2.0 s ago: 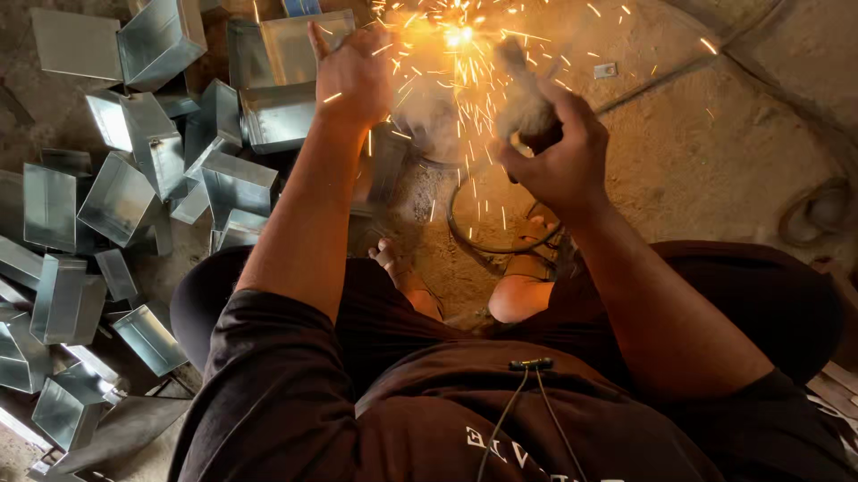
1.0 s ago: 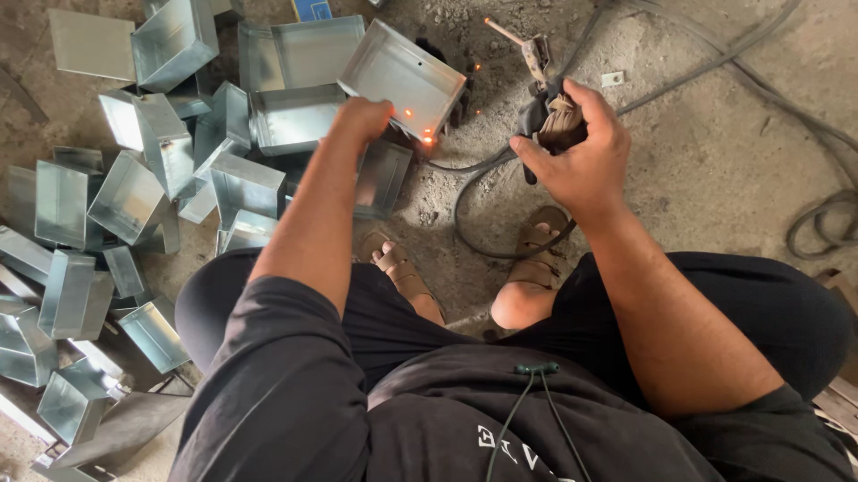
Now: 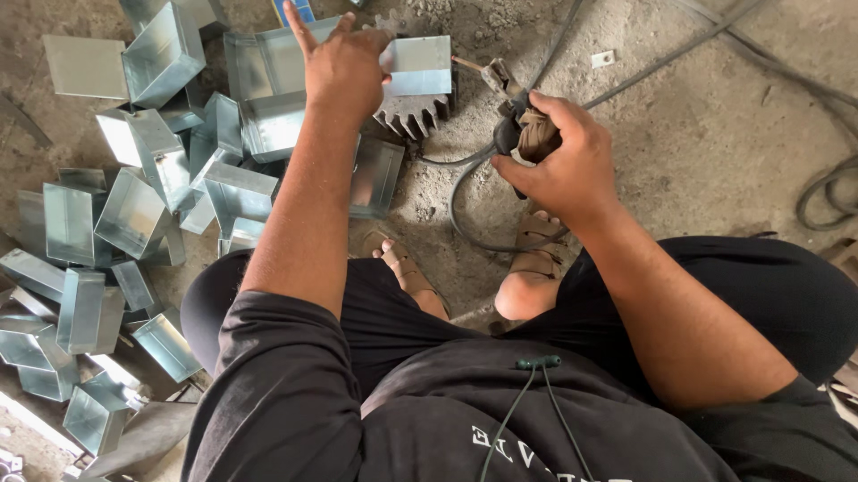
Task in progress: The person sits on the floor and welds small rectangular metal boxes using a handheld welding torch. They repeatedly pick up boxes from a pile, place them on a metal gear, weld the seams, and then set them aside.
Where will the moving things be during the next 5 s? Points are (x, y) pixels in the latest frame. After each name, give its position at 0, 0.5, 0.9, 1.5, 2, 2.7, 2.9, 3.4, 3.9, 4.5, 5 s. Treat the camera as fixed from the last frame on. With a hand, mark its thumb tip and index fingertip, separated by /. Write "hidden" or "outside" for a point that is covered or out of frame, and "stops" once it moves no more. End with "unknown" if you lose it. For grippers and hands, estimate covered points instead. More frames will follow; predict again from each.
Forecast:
handheld welding torch (electrode holder): (520, 118) (520, 121) (519, 118) (540, 105) (527, 104) (515, 110) (517, 109) (519, 114) (536, 105) (541, 107) (548, 109)
small rectangular metal box: (409, 66) (415, 65) (410, 61) (392, 58) (395, 51) (414, 73) (417, 71) (415, 75) (418, 76) (422, 127) hidden
left hand: (380, 72)/(387, 36) (377, 73)/(386, 45) (372, 67)/(378, 47) (388, 99)/(394, 90) (368, 56)/(379, 26) (387, 86)/(393, 59) (378, 68)/(391, 51) (392, 69)/(398, 58) (390, 79)/(403, 54) (385, 121)/(402, 102) unknown
right hand: (496, 157)/(530, 98) (495, 160)/(527, 98) (496, 157)/(531, 92) (508, 144)/(552, 87) (500, 142)/(538, 84) (493, 152)/(526, 91) (493, 150)/(528, 89) (500, 154)/(531, 93) (506, 142)/(545, 84) (509, 137)/(560, 84) (517, 140)/(565, 92)

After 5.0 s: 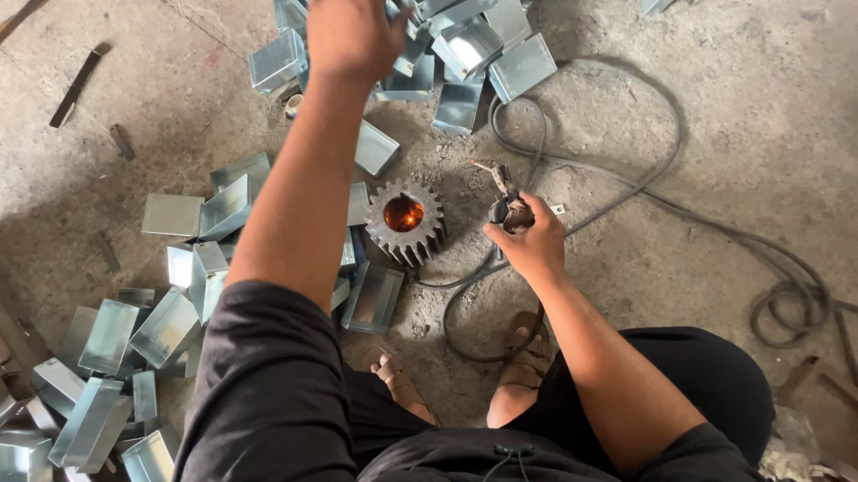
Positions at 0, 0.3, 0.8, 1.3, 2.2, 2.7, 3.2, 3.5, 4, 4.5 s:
handheld welding torch (electrode holder): (509, 208) (509, 209) (500, 200) (499, 201) (500, 198) (496, 194) (497, 199) (492, 199) (479, 202) (481, 200)
small rectangular metal box: (373, 297) (373, 297) (373, 297) (383, 274) (382, 290) (387, 287) (405, 195) (408, 190) (410, 184) (406, 182)
right hand: (489, 229)/(521, 196) (487, 229)/(518, 196) (481, 223)/(510, 189) (480, 223)/(507, 188) (481, 222)/(504, 187) (477, 217)/(503, 182) (477, 220)/(502, 185) (473, 223)/(500, 183) (467, 230)/(485, 188) (472, 224)/(478, 184)

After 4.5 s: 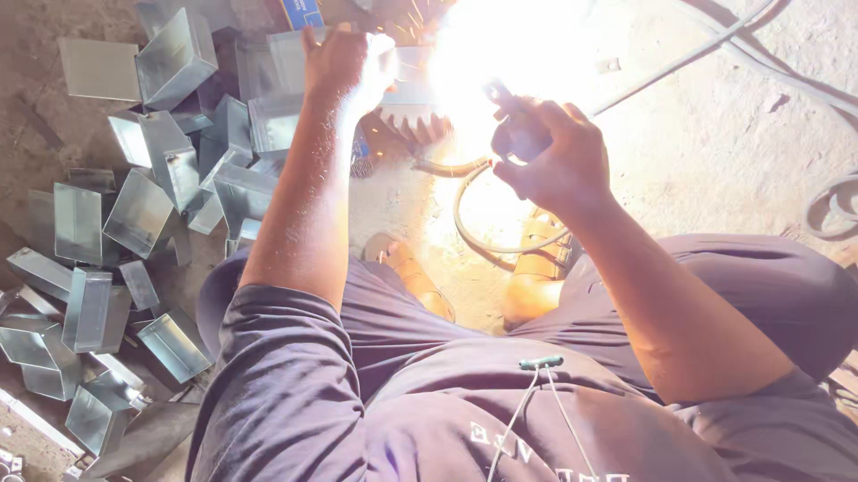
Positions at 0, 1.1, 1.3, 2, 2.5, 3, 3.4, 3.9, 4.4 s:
handheld welding torch (electrode holder): (516, 126) (518, 120) (523, 118) (536, 98) (537, 98) (522, 104) (522, 107) (522, 107) (549, 82)
small rectangular metal box: (409, 78) (419, 73) (418, 67) (413, 45) (407, 72) (423, 73) stops
left hand: (389, 68)/(387, 57) (385, 79)/(376, 40) (387, 78)/(379, 41) (400, 73)/(383, 4) (385, 85)/(385, 59) (390, 79)/(400, 43) (392, 74)/(402, 50) (388, 72)/(394, 53) (404, 89)/(402, 3)
right hand: (500, 161)/(513, 102) (499, 156)/(524, 96) (504, 153)/(528, 96) (507, 134)/(546, 76) (509, 135)/(548, 79) (497, 138)/(533, 83) (496, 141)/(531, 86) (496, 141)/(531, 85) (513, 110)/(560, 61)

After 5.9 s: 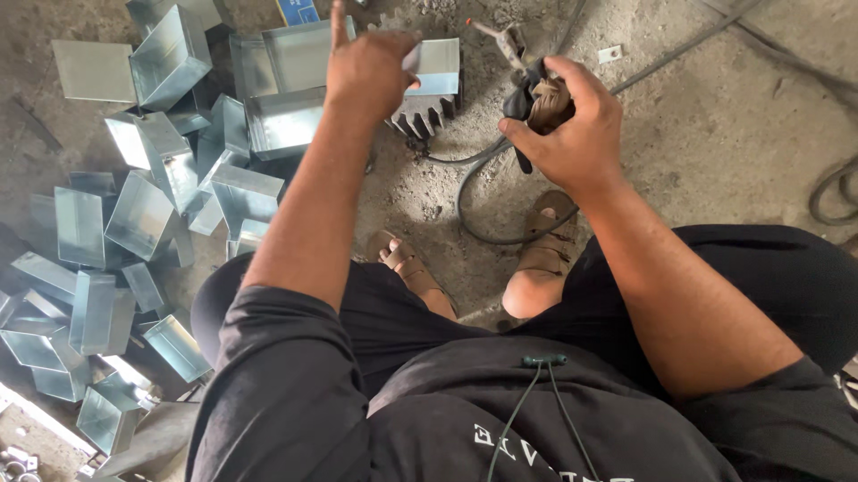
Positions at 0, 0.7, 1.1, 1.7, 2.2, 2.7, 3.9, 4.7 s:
handheld welding torch (electrode holder): (535, 91) (528, 105) (530, 105) (549, 84) (546, 88) (528, 98) (539, 85) (549, 68)
small rectangular metal box: (422, 67) (420, 57) (419, 60) (416, 41) (407, 62) (420, 74) (423, 75) (405, 103)
left hand: (414, 75)/(418, 29) (388, 68)/(393, 37) (382, 58)/(385, 37) (387, 63)/outside (380, 75)/(384, 55) (393, 77)/(405, 44) (396, 72)/(399, 46) (379, 119)/(380, 89)
right hand: (504, 121)/(544, 64) (502, 139)/(535, 80) (505, 140)/(537, 80) (515, 115)/(561, 59) (513, 121)/(560, 63) (501, 129)/(538, 74) (510, 115)/(544, 62) (509, 100)/(581, 33)

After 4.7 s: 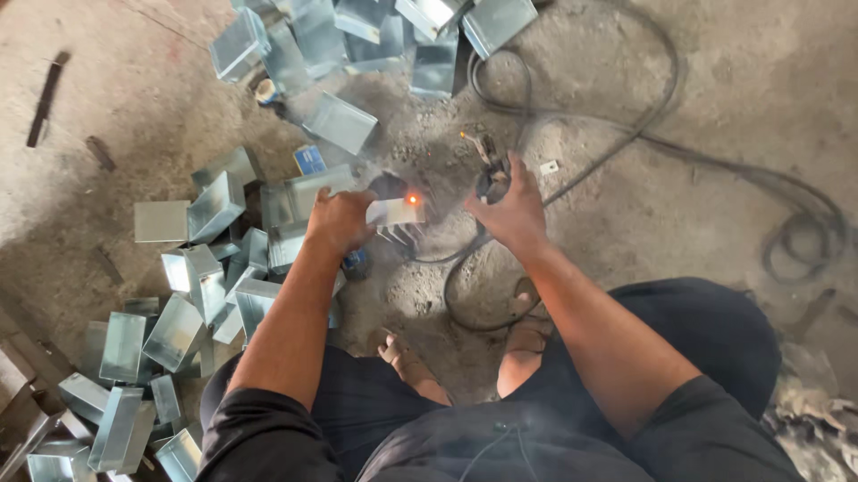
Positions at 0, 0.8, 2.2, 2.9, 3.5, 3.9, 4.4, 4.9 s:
handheld welding torch (electrode holder): (493, 174) (495, 183) (471, 189) (478, 173) (477, 176) (478, 174) (475, 176) (462, 175)
small rectangular metal box: (322, 191) (322, 191) (314, 177) (359, 169) (388, 208) (383, 213) (390, 178) (392, 158)
right hand: (467, 200)/(513, 148) (477, 211)/(510, 161) (460, 217)/(475, 162) (463, 205)/(486, 153) (464, 203)/(488, 150) (463, 199)/(489, 149) (460, 203)/(483, 152) (453, 199)/(466, 153)

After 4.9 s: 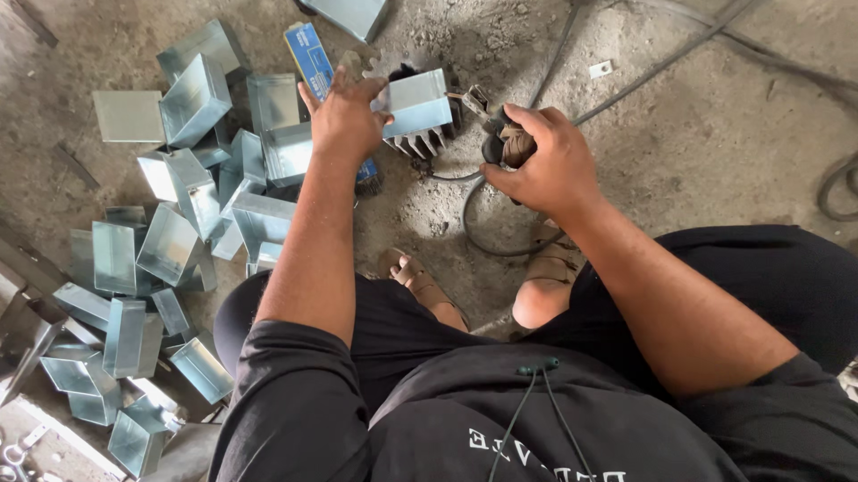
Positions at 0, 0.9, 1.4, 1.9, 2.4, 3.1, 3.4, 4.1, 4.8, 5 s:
handheld welding torch (electrode holder): (503, 135) (504, 133) (504, 133) (506, 136) (521, 119) (517, 121) (515, 124) (511, 130) (519, 113) (519, 116)
small rectangular metal box: (412, 104) (411, 101) (414, 102) (417, 105) (413, 105) (382, 115) (410, 108) (423, 95) (420, 104) (422, 110)
left hand: (382, 121)/(379, 83) (386, 120)/(380, 79) (388, 120)/(385, 79) (388, 112)/(375, 73) (375, 113)/(375, 92) (381, 143)/(381, 131) (400, 124)/(384, 80) (390, 108)/(394, 73) (398, 125)/(391, 84) (387, 124)/(399, 100)
right hand: (488, 166)/(510, 107) (490, 162)/(513, 104) (488, 164)/(509, 106) (488, 169)/(510, 109) (495, 148)/(526, 89) (494, 153)/(526, 93) (492, 153)/(523, 95) (490, 162)/(517, 106) (494, 144)/(529, 92) (490, 146)/(527, 95)

